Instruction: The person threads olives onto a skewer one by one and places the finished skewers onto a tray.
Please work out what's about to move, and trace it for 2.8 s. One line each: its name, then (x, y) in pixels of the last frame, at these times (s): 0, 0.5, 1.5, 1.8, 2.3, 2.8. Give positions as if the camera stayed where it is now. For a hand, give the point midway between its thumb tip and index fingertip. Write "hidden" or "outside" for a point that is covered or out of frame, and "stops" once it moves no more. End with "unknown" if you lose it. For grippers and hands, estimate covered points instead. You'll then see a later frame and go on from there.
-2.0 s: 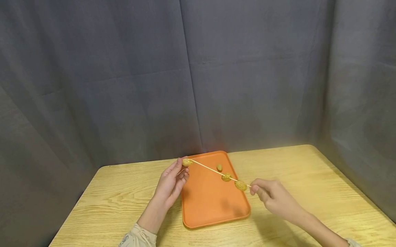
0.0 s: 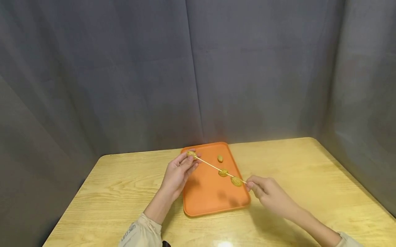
wooden skewer with olives: (221, 171) (221, 172) (219, 174) (219, 174) (226, 166) (242, 150)
green olive: (192, 155) (196, 159) (210, 169) (210, 169) (218, 161) (235, 145)
left hand: (196, 153) (202, 157) (215, 168) (215, 168) (209, 162) (210, 156)
right hand: (244, 184) (244, 185) (241, 188) (241, 187) (247, 180) (260, 166)

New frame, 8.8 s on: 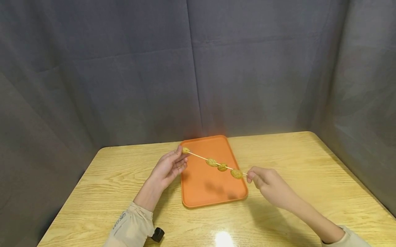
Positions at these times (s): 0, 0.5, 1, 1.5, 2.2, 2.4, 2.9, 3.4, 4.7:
small green olive: (186, 150) (186, 151) (185, 152) (186, 151) (187, 152) (188, 153) (192, 155) (195, 157) (202, 161)
left hand: (185, 148) (186, 148) (185, 148) (186, 148) (187, 148) (187, 150) (190, 152) (193, 153) (200, 157)

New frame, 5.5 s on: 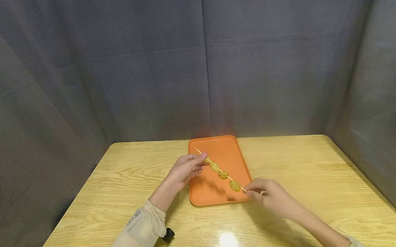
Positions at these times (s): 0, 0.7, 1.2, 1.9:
wooden skewer with olives: (223, 172) (223, 163) (224, 162) (226, 165)
green olive: (215, 167) (217, 155) (219, 154) (222, 156)
small green olive: (207, 161) (211, 147) (216, 146) (220, 150)
left hand: (207, 156) (200, 151) stops
right hand: (243, 189) (237, 183) (229, 178) (229, 179)

